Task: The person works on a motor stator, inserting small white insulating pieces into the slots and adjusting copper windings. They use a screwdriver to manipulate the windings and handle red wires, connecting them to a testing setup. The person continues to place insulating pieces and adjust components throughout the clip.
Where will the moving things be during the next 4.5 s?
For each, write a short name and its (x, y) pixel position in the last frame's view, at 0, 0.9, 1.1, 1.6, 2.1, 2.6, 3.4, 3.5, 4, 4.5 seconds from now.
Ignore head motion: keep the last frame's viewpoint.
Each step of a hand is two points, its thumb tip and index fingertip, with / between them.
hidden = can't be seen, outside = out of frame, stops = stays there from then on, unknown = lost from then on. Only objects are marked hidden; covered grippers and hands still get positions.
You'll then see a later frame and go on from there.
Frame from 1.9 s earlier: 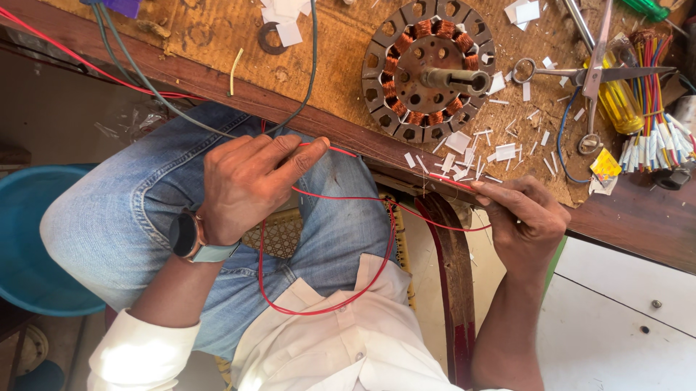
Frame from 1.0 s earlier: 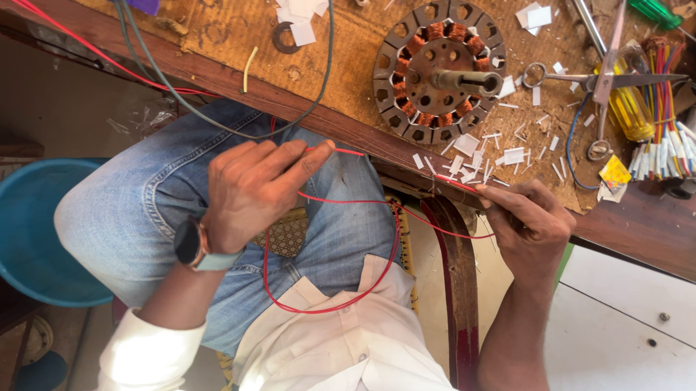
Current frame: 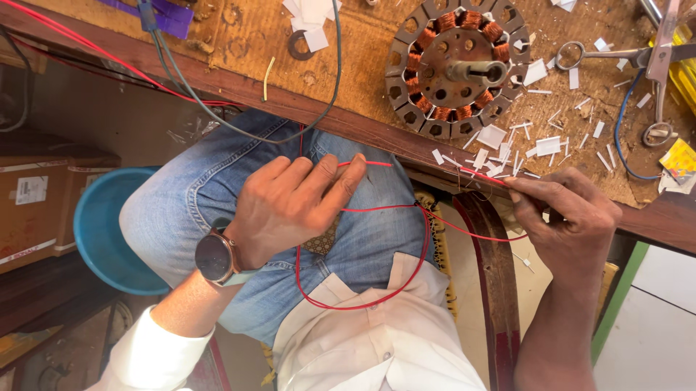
red test lead wire: (359, 163) (336, 149) (336, 149) (333, 148) (338, 153) (364, 89) (350, 97) (355, 84) (349, 96) (352, 96)
left hand: (336, 175)/(359, 158) (314, 167)/(336, 145) (314, 166)/(336, 143) (311, 170)/(331, 144) (309, 171)/(334, 144) (334, 115)/(359, 81) (319, 122)/(345, 93) (324, 110)/(349, 80) (326, 117)/(345, 93) (332, 113)/(345, 94)
right hand: (516, 189)/(517, 177) (516, 189)/(516, 174) (517, 190)/(517, 178) (516, 192)/(516, 177) (515, 190)/(515, 181) (514, 190)/(515, 178) (519, 195)/(516, 176) (520, 194)/(516, 177) (519, 196)/(517, 181) (519, 176)/(530, 167)

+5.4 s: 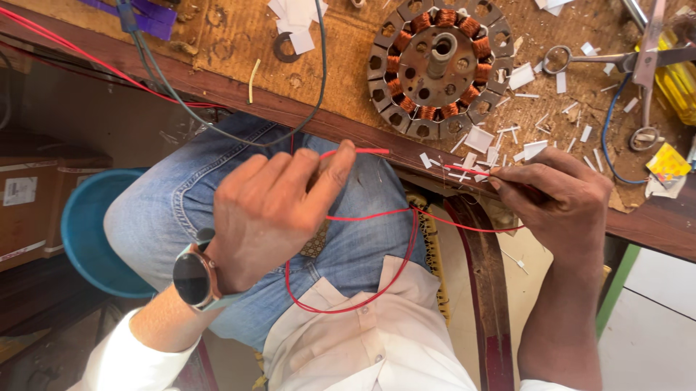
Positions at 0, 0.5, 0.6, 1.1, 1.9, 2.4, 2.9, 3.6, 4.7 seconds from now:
red test lead wire: (352, 151) (312, 155) (319, 167) (337, 169) (339, 165) (286, 158) (287, 160) (268, 180) (387, 197)
left hand: (325, 164)/(346, 144) (286, 179)/(310, 152) (292, 183)/(314, 157) (311, 185)/(329, 164) (308, 186)/(335, 160) (261, 186)/(282, 155) (261, 181)/(278, 155) (263, 191)/(258, 177) (398, 206)/(408, 194)

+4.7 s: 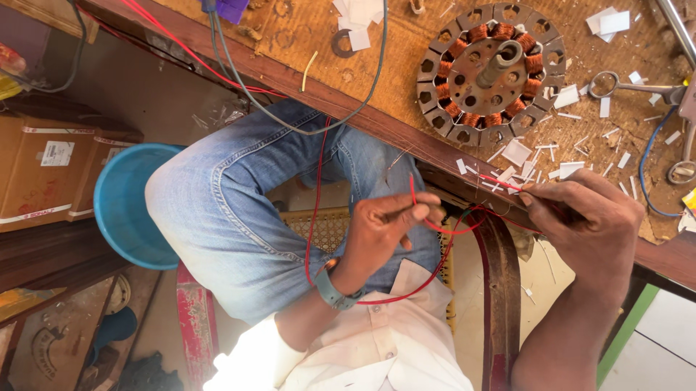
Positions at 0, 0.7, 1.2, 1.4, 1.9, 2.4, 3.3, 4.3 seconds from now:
red test lead wire: (414, 201) (414, 191) (389, 196) (344, 196) (371, 97) (385, 88) (384, 77) (400, 224)
left hand: (424, 210)/(435, 200) (420, 193)/(433, 187) (392, 203)/(406, 196) (348, 199)/(354, 182) (332, 131)/(365, 91) (355, 122)/(382, 84) (362, 99)/(378, 74) (393, 235)/(407, 230)

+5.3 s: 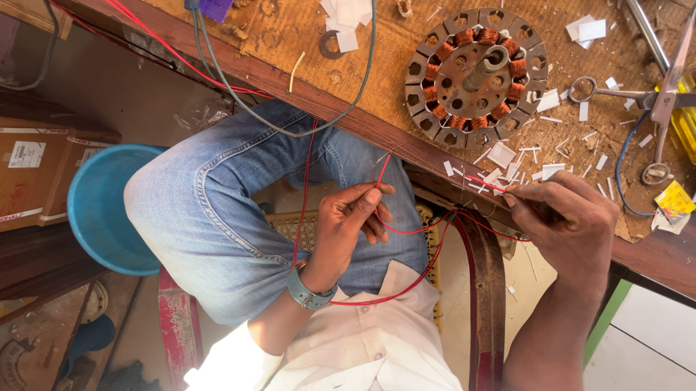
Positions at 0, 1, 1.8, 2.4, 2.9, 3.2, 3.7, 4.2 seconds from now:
red test lead wire: (377, 187) (384, 193) (389, 192) (396, 243) (493, 275) (501, 256) (546, 192) (536, 178)
red test lead wire: (505, 191) (505, 190) (505, 190) (637, 205) (497, 229) (512, 233) (568, 191) (554, 182)
left hand: (374, 193)/(391, 193) (382, 200)/(400, 198) (386, 200)/(404, 200) (403, 240)/(413, 237) (487, 233)/(499, 225) (502, 222)/(514, 209) outside outside
right hand: (514, 197)/(517, 187) (514, 196)/(520, 187) (514, 196)/(519, 188) (606, 199)/(625, 188) (497, 222)/(502, 209) (514, 220)/(505, 215) (537, 181)/(533, 179) (537, 171)/(535, 174)

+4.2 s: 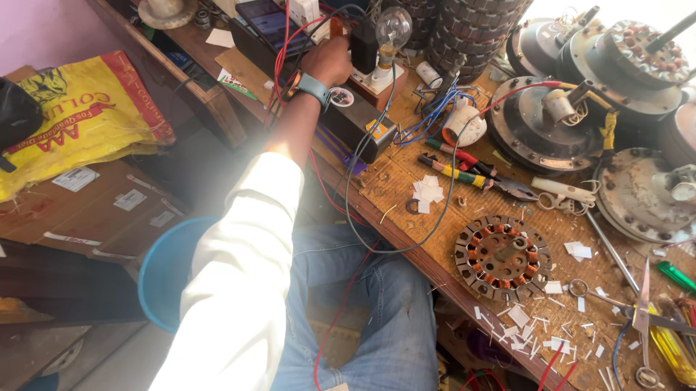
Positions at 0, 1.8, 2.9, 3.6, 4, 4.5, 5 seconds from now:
motor stator with copper windings: (502, 257) (502, 257) (512, 270) (505, 275) (496, 258) (496, 253) (496, 263)
red test lead wire: (549, 368) hidden (201, 329) stops
red test lead wire: (565, 377) hidden (201, 333) stops
right hand: (550, 368)/(549, 370) outside/(603, 386) (506, 307)/(508, 298) (545, 277)/(549, 273) (549, 277)/(550, 276) (527, 284)/(540, 250) (522, 265)/(530, 255)

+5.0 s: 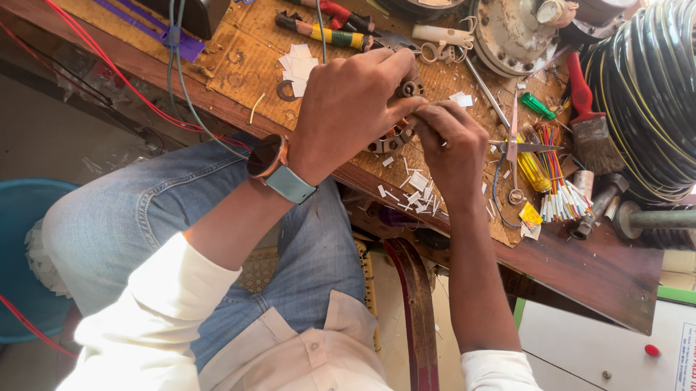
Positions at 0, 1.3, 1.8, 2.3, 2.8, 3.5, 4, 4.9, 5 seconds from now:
motor stator with copper windings: (386, 122) (389, 116) (377, 114) (380, 105) (398, 94) (424, 138) (395, 101) (407, 102) (407, 102)
left hand: (419, 102)/(396, 76) (425, 77)/(409, 49) (402, 80)/(424, 50) (409, 70)/(401, 46) (415, 116)/(416, 56) (410, 175)/(418, 132) (397, 137)/(377, 106) (396, 232)/(402, 199) (386, 243)/(399, 221)
right hand: (410, 118)/(416, 104) (404, 94)/(405, 88) (394, 97)/(395, 89) (380, 105)/(385, 86) (398, 97)/(404, 84) (402, 105)/(427, 118) (470, 90)/(463, 75) (414, 220)/(415, 215) (400, 226)/(403, 223)

